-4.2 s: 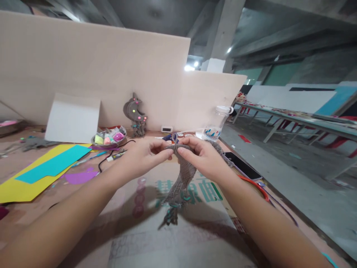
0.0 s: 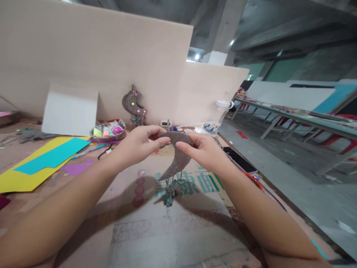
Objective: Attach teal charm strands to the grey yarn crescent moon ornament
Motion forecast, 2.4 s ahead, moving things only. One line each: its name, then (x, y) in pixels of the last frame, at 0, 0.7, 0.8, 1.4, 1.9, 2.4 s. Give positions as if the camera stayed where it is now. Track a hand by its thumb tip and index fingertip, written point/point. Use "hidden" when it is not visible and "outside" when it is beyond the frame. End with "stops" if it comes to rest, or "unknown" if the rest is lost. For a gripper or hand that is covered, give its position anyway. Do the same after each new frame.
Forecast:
grey yarn crescent moon ornament with teal charms: (180, 158) (183, 163) (184, 165) (185, 164) (183, 167) (187, 163)
left hand: (171, 138)/(167, 143) (173, 141)/(173, 145) (173, 142)/(175, 143) (174, 146)/(177, 150) (173, 145)/(172, 150) (167, 141)/(172, 138)

